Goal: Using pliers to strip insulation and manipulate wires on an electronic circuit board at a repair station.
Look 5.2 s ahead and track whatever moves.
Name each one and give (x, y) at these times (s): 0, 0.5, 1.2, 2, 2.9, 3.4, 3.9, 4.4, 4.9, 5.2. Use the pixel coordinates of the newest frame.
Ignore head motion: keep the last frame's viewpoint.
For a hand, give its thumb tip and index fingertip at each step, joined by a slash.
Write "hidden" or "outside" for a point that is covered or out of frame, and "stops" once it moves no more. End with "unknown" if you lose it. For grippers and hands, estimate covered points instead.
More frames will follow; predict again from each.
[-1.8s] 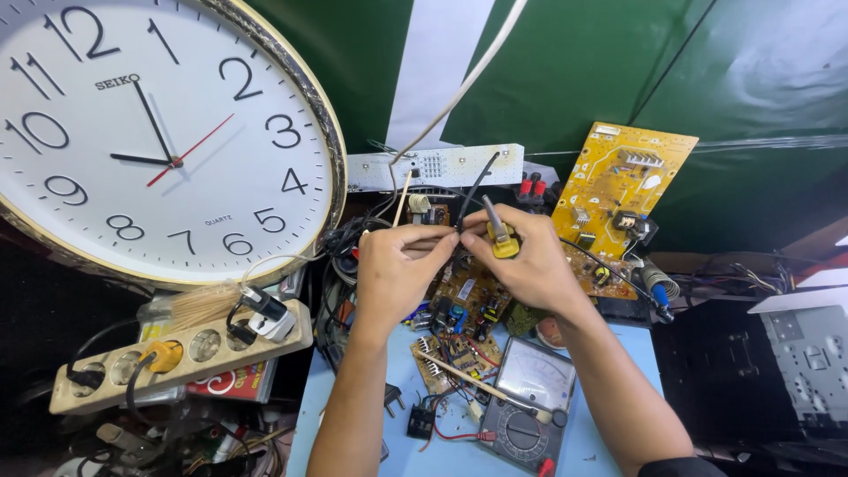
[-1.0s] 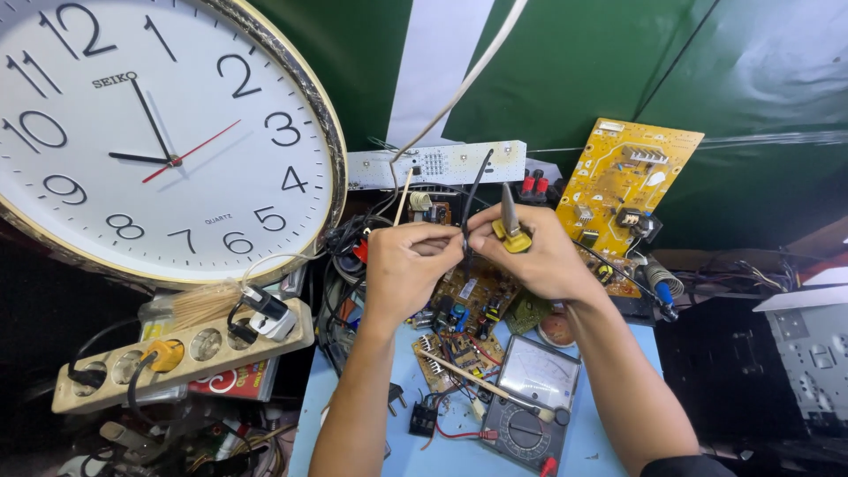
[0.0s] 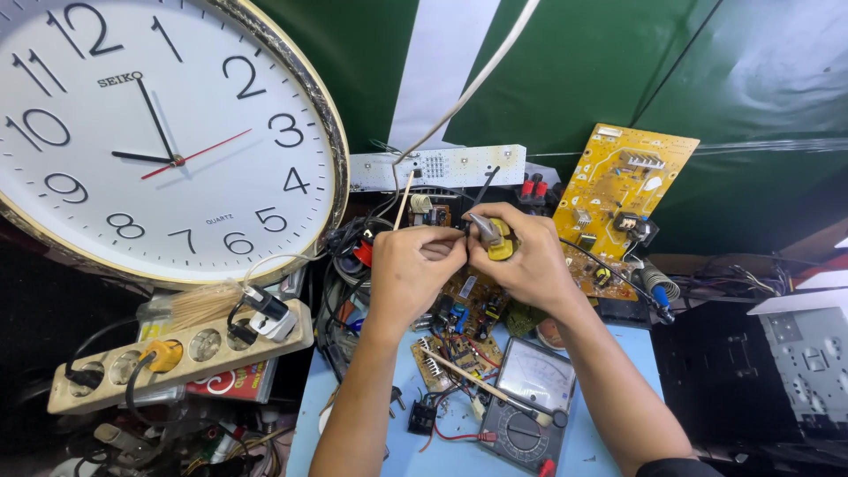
green and yellow needle-nose pliers: (496, 244) (495, 243) (498, 243) (512, 235) (517, 238) (507, 236) (491, 246) (505, 252) (497, 257) (494, 253)
black insulated wire: (472, 209) (470, 211) (471, 217) (474, 231) (477, 242) (469, 230) (441, 211) (439, 210) (437, 209) (431, 209)
brown circuit board with blue components: (472, 294) (472, 294) (472, 294) (472, 294) (472, 294) (472, 294) (461, 293) (456, 292) (451, 291) (444, 285)
left hand: (462, 241)/(465, 233) (461, 243)/(469, 233) (463, 242)/(467, 237) (468, 238)/(470, 232) (471, 237)/(473, 239) (458, 248)/(464, 229) (442, 236)/(431, 198) (445, 232)/(431, 187) (450, 228)/(436, 187) (424, 201)/(429, 189)
right hand: (472, 244)/(468, 218) (469, 239)/(465, 218) (472, 243)/(466, 223) (482, 243)/(472, 218) (485, 247)/(476, 229) (475, 242)/(468, 209) (508, 285)/(469, 218) (500, 298)/(456, 265) (507, 299)/(455, 261) (494, 263)/(439, 262)

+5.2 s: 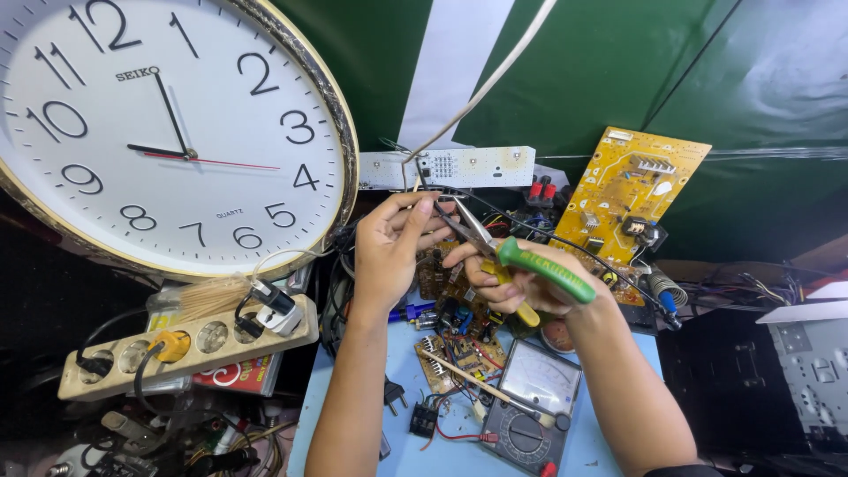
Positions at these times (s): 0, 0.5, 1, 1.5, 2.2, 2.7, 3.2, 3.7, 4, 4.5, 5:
green and yellow needle-nose pliers: (501, 254) (491, 270) (497, 269) (501, 270) (504, 268) (501, 272) (503, 280) (490, 280) (484, 273) (484, 264) (481, 264)
black insulated wire: (439, 209) (429, 205) (427, 204) (422, 204) (430, 205) (431, 206) (437, 208) (430, 206) stops
left hand: (433, 201)/(438, 190) (431, 209)/(426, 194) (428, 206)/(433, 191) (432, 212)/(429, 194) (443, 224)/(438, 186) (441, 233)/(434, 187) (443, 241)/(439, 194) (435, 240)/(430, 189) (428, 237)/(426, 185) (423, 234)/(425, 177) (426, 233)/(427, 178)
right hand: (501, 265)/(445, 262) (492, 277)/(458, 294) (497, 281)/(466, 294) (494, 278)/(470, 296) (495, 273)/(474, 290) (492, 283)/(473, 298) (486, 310)/(489, 301) (484, 299)/(444, 301) (483, 266)/(450, 270) (452, 289)/(465, 294) (453, 277)/(450, 281)

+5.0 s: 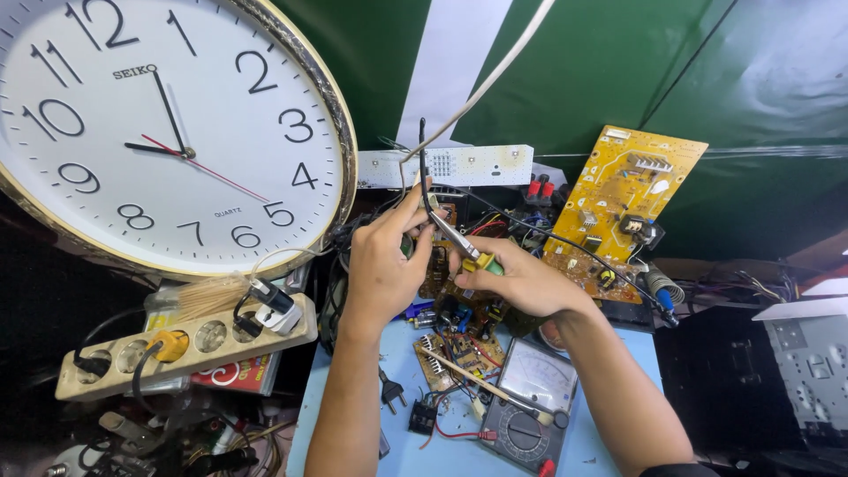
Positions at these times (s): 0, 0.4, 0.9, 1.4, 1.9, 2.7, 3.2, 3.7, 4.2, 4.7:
left hand: (425, 230)/(426, 176) (422, 230)/(419, 174) (430, 238)/(425, 182) (433, 244)/(436, 186) (431, 233)/(439, 201) (472, 248)/(463, 211) (460, 237)/(444, 203) (435, 214)/(442, 211) (426, 216)/(437, 219) (447, 236)/(430, 205)
right hand: (452, 274)/(449, 278) (460, 286)/(429, 270) (441, 279)/(448, 284) (443, 283)/(454, 271) (457, 273)/(463, 256) (457, 304)/(451, 302) (465, 281)/(466, 293) (454, 273)/(477, 291) (442, 280)/(481, 289) (450, 266)/(487, 281)

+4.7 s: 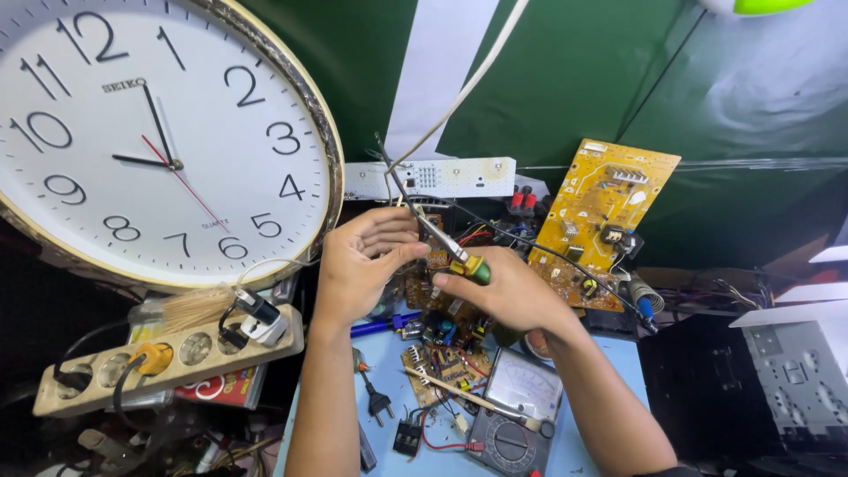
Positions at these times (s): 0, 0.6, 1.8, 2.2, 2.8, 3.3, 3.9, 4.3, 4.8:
green and yellow needle-nose pliers: (466, 264) (473, 264) (462, 263) (475, 273) (485, 264) (481, 261) (475, 289) (493, 241) (512, 235)
black insulated wire: (404, 199) (412, 202) (407, 199) (405, 206) (418, 205) (418, 209) (404, 212) (424, 217) (439, 215)
brown circuit board with blue components: (433, 288) (438, 286) (428, 285) (435, 287) (448, 293) (446, 295) (432, 291) (451, 299) (458, 301)
left hand: (430, 245)/(414, 215) (424, 227)/(418, 215) (413, 222)/(409, 210) (416, 227)/(408, 204) (420, 222)/(418, 202) (420, 222)/(420, 196) (412, 221)/(411, 208) (437, 237)/(428, 213) (449, 235)/(433, 207)
right hand: (433, 275)/(469, 290) (450, 286)/(476, 303) (441, 280)/(456, 307) (449, 291)/(472, 307) (482, 289)/(482, 302) (466, 289)/(484, 286) (469, 302)/(474, 338) (468, 266)/(477, 272) (463, 251)/(484, 249)

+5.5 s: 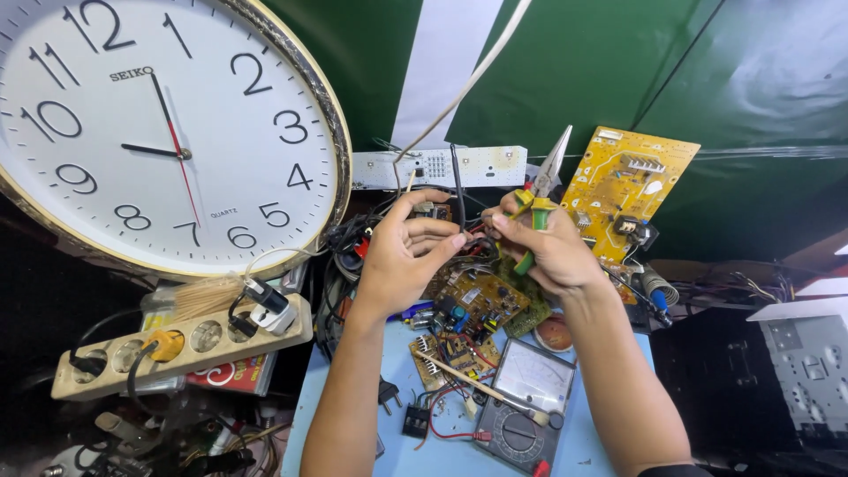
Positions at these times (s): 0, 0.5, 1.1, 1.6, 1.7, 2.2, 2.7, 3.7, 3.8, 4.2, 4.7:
green and yellow needle-nose pliers: (534, 203) (529, 211) (527, 213) (530, 209) (531, 209) (531, 212) (537, 209) (530, 213) (531, 212) (520, 219) (530, 222)
black insulated wire: (461, 207) (457, 204) (476, 201) (475, 206) (477, 204) (474, 206) (477, 207) (481, 204) (479, 204) (462, 202) (466, 201)
left hand: (463, 240)/(447, 197) (464, 224)/(445, 195) (474, 246)/(461, 214) (468, 236)/(461, 213) (466, 236)/(460, 210) (467, 245)/(459, 204) (469, 238)/(464, 208) (473, 248)/(460, 201) (472, 245)/(460, 200) (455, 234)/(433, 188) (463, 235)/(441, 188)
right hand: (493, 222)/(506, 219) (487, 228)/(490, 220) (478, 223)/(485, 208) (481, 214)/(500, 216) (481, 214)/(503, 216) (476, 219)/(501, 222) (478, 215)/(501, 220) (478, 212)/(501, 218) (477, 211)/(500, 216) (464, 229)/(486, 223) (473, 229)/(491, 225)

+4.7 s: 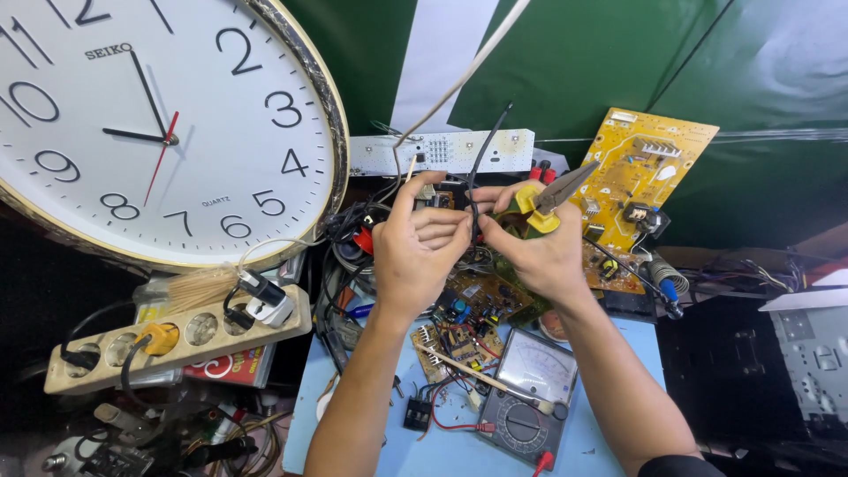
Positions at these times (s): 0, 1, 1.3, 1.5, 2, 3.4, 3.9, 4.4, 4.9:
green and yellow needle-nose pliers: (538, 211) (525, 211) (527, 210) (530, 216) (550, 198) (498, 234) (514, 233) (517, 245) (511, 248)
black insulated wire: (470, 188) (467, 188) (470, 189) (476, 189) (484, 186) (429, 184) (445, 175) (446, 178) (436, 185)
brown circuit board with blue components: (477, 291) (474, 292) (475, 293) (479, 293) (484, 294) (455, 277) (463, 282) stops
left hand: (467, 225)/(443, 175) (466, 234)/(453, 184) (468, 233)/(460, 188) (473, 227)/(463, 187) (478, 221)/(465, 190) (434, 210)/(420, 177) (442, 214)/(447, 169) (454, 232)/(439, 173) (454, 227)/(431, 163)
right hand: (477, 218)/(496, 214) (473, 216)/(487, 217) (474, 223)/(494, 219) (476, 221)/(495, 218) (483, 210)/(507, 204) (513, 253)/(491, 259) (563, 243)/(493, 252) (566, 254)/(508, 264) (558, 254)/(498, 261)

